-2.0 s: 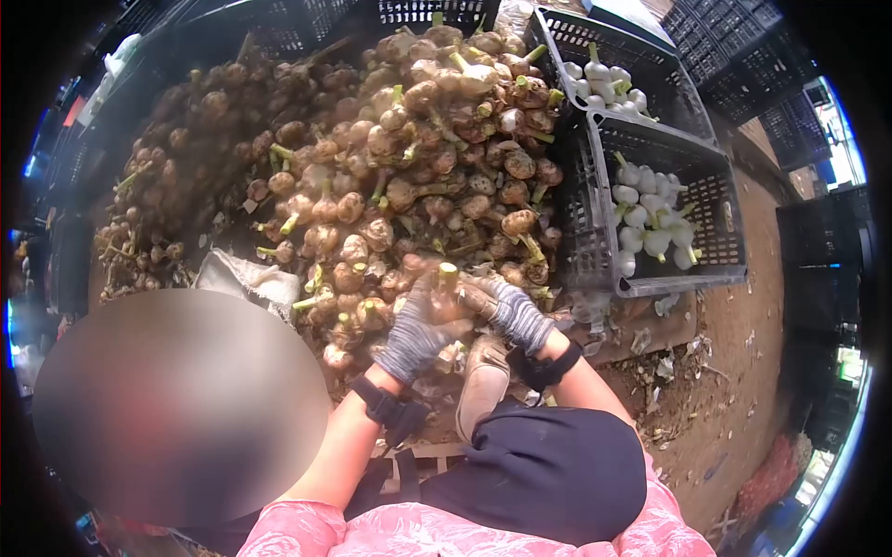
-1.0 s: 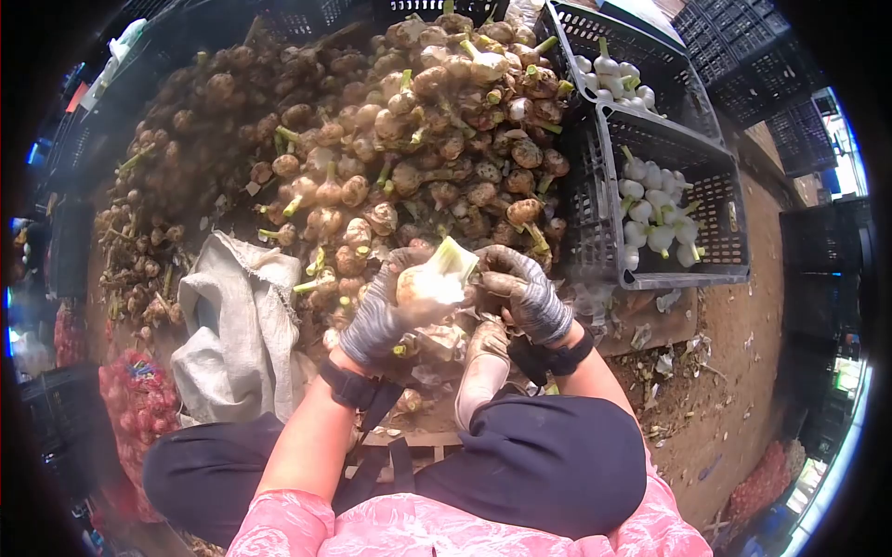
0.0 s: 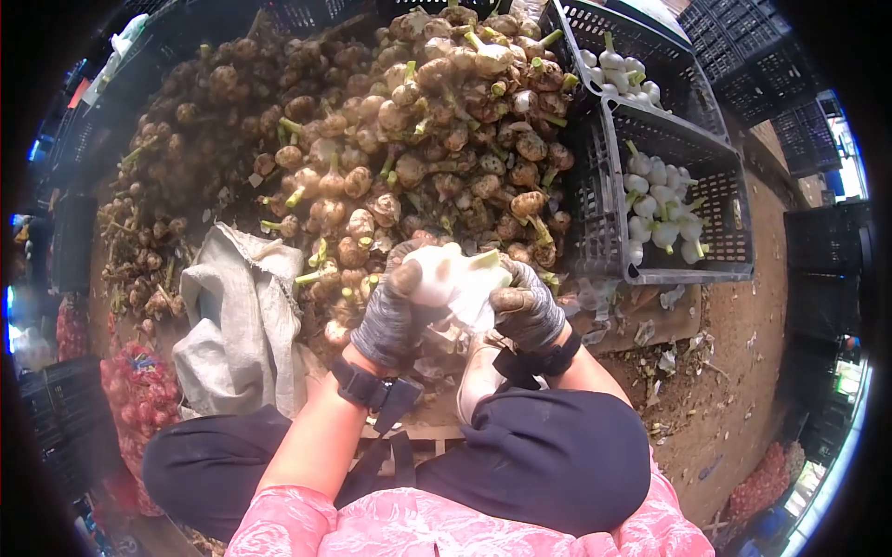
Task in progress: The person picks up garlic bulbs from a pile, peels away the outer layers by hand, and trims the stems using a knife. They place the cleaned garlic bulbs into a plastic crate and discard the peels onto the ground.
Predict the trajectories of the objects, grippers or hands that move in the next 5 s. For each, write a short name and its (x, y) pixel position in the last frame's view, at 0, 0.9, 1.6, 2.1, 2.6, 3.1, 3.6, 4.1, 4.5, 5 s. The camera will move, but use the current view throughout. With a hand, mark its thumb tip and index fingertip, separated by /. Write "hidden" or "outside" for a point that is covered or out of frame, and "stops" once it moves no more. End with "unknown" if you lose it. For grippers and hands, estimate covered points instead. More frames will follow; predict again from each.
garlic bulb with green stem: (435, 276) (458, 294) (463, 303) (455, 299) (441, 307) (468, 297) (518, 303) hidden hidden hidden
garlic bulb with green stem: hidden hidden hidden hidden hidden hidden hidden hidden (503, 260) (448, 292)
left hand: (418, 270)/(437, 249) (473, 324)/(462, 265) (475, 325)/(470, 286) (459, 314)/(468, 271) (428, 288)/(448, 270) (467, 310)/(459, 262) (486, 331)/(494, 310) (490, 370)/(508, 348) (450, 316)/(453, 292) (464, 315)/(450, 258)
right hand: (484, 300)/(465, 279) (525, 324)/(530, 280) (513, 271)/(518, 268) (518, 271)/(510, 266) (499, 276)/(498, 276) (474, 333)/(476, 266) (547, 317)/(507, 271) (504, 244)/(498, 225) (517, 228)/(517, 212) (477, 279)/(481, 254)

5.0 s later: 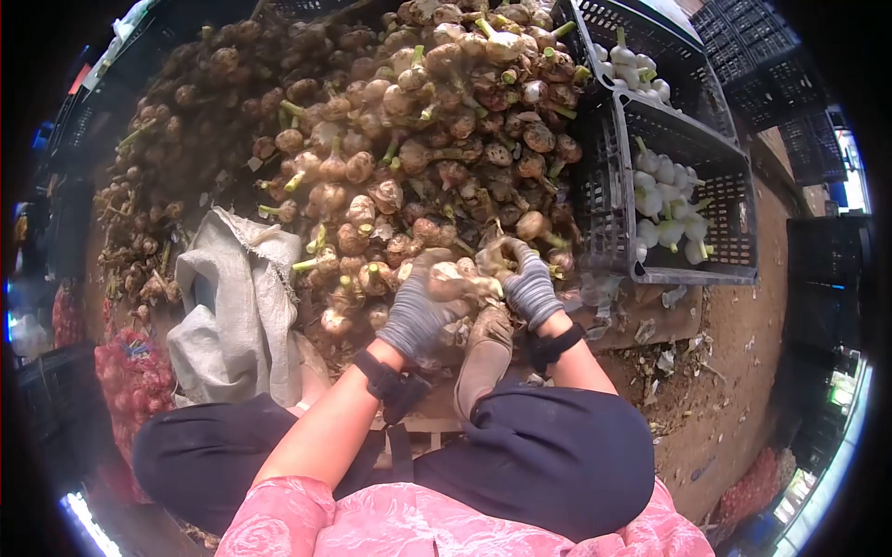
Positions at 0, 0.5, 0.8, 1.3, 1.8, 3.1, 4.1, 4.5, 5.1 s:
garlic bulb with green stem: (450, 283) (458, 280) (455, 284) (454, 286) (455, 289) (448, 295) (448, 294) (418, 307) (628, 256)
left hand: (466, 307)/(453, 248) (474, 310)/(447, 248) (476, 311)/(458, 255) (480, 308)/(465, 261) (421, 263)/(477, 268) (462, 327)/(465, 286) (448, 286)/(452, 266) (389, 281)/(426, 270) (475, 294)/(480, 264)
right hand: (480, 270)/(485, 245) (465, 281)/(465, 252) (478, 285)/(471, 248) (480, 287)/(472, 253) (485, 293)/(474, 265) (546, 325)/(546, 291) (468, 301)/(470, 267) (495, 284)/(486, 269) (614, 271)/(597, 232)

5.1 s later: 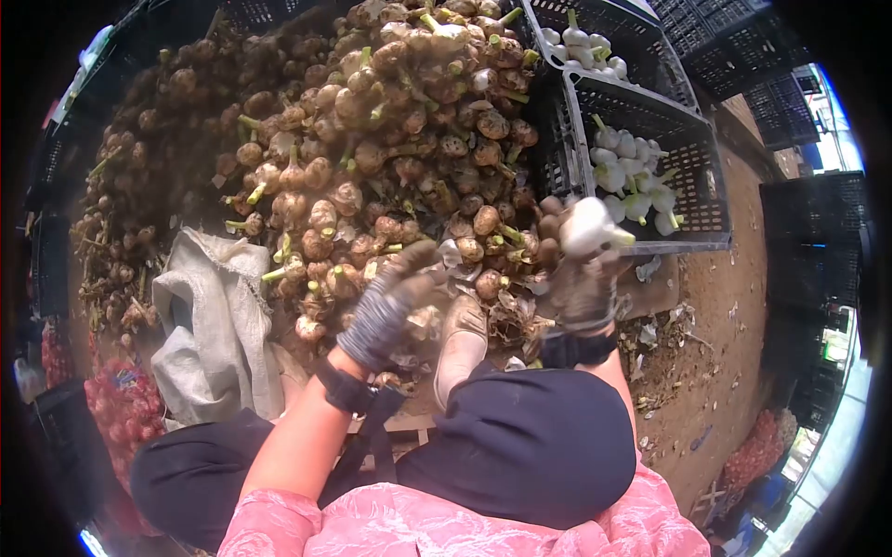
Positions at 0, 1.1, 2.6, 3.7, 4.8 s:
garlic bulb with green stem: hidden (427, 277) (422, 258) (410, 276) (417, 287)
left hand: (433, 283)/(438, 254) (435, 299)/(414, 249) (420, 259)/(425, 236) (416, 292)/(411, 252) (439, 315)/(440, 274)
right hand: (572, 244)/(553, 209) (423, 269)/(424, 242) (453, 254)/(449, 238) (452, 293)/(457, 258) (465, 259)/(465, 252)

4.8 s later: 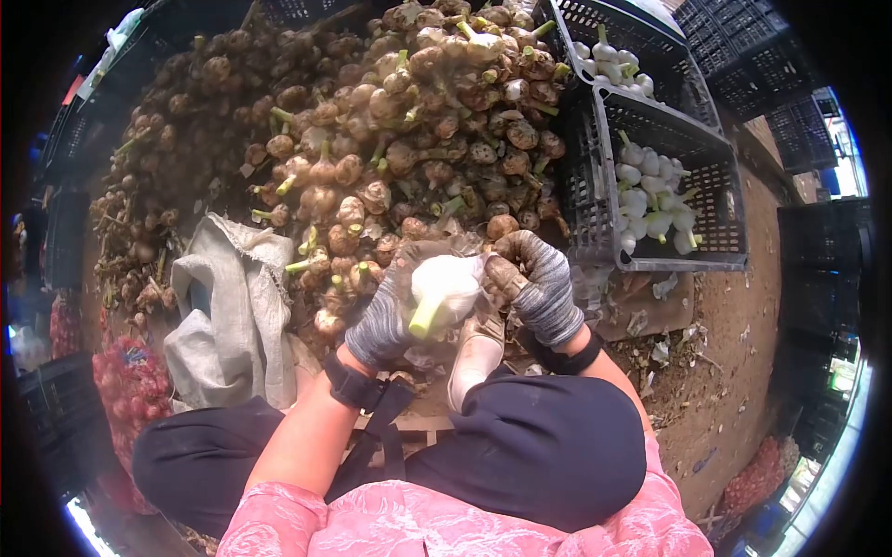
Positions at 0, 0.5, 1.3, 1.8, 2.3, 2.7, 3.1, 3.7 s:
garlic bulb with green stem: (445, 285) (421, 285) (432, 285) (445, 287) (444, 283) (439, 279) (432, 277) (430, 283)
left hand: (465, 314)/(468, 274) (400, 263)/(438, 248) (412, 263)/(441, 255) (424, 272)/(443, 261) (429, 272)/(443, 256) (420, 271)/(433, 254) (409, 265)/(431, 252) (404, 263)/(426, 253)
right hand: (493, 262)/(493, 255) (489, 267)/(481, 250) (461, 291)/(459, 265) (461, 293)/(472, 274) (467, 288)/(471, 277) (468, 284)/(468, 277) (473, 275)/(477, 267) (459, 298)/(456, 279)

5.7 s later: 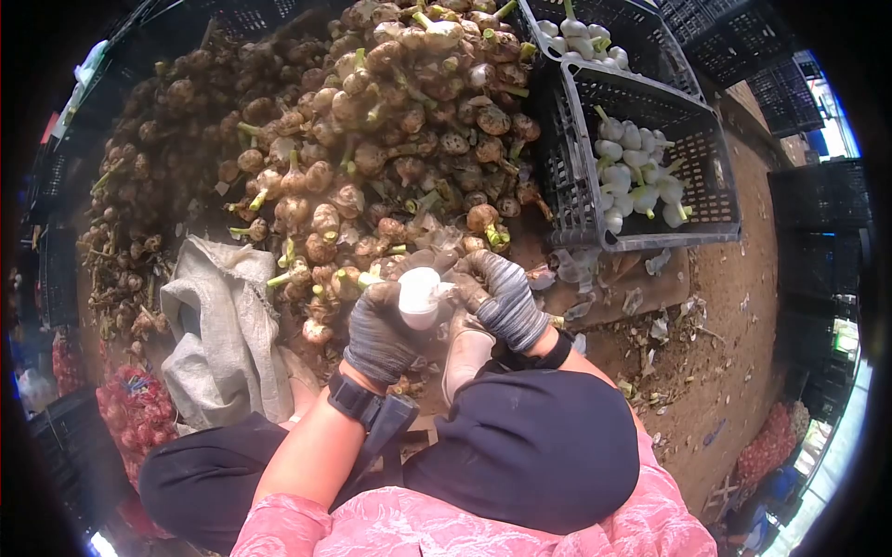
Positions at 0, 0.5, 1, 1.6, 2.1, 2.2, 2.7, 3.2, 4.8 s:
garlic bulb with green stem: (421, 297) (610, 201) hidden hidden hidden hidden hidden hidden hidden
pinkish garlic bulb with long stem: hidden hidden hidden (452, 281) (406, 298) (354, 323) (166, 507) (196, 484) (182, 378)
left hand: (437, 311)/(434, 269) (454, 306)/(453, 269) (444, 297)/(442, 278) (456, 313)/(430, 258) (470, 345)/(414, 228) (449, 372)/(364, 231) (219, 515)/(141, 375) (105, 468)/(277, 363) (190, 411)/(244, 327)
right hand: (457, 280)/(457, 266) (592, 246)/(574, 215) (517, 333)/(519, 312) (478, 264)/(477, 264) (439, 290)/(432, 247) (403, 333)/(390, 257) outside/(131, 534) (207, 529)/(176, 462) (210, 450)/(168, 364)

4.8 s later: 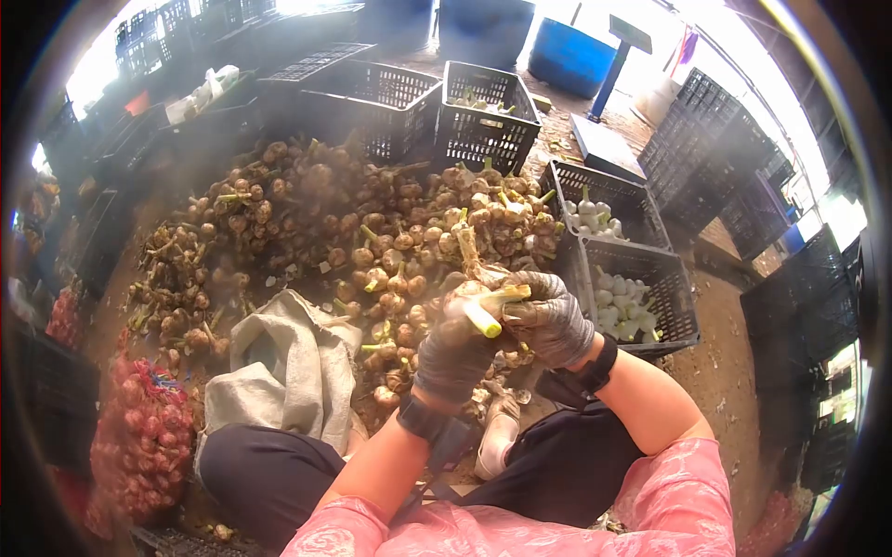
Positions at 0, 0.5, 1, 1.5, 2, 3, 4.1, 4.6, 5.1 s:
pinkish garlic bulb with long stem: (471, 304) (411, 260) (472, 309) (493, 325) (485, 315) (484, 307) (492, 328) (476, 321) (619, 305)
left hand: (459, 322)/(494, 300) (410, 270)/(432, 259) (488, 332)/(484, 289) (509, 349)/(499, 283) (500, 335)/(485, 282) (479, 304)/(480, 284) (485, 319)/(492, 308) (485, 325)/(483, 313) (512, 346)/(512, 336)
right hand: (502, 316)/(485, 290) (471, 367)/(468, 347) (501, 305)/(497, 275) (538, 278)/(537, 257) (514, 307)/(509, 288) (547, 346)/(544, 337) (508, 315)/(503, 316) (521, 381)/(509, 360) (598, 321)/(574, 310)

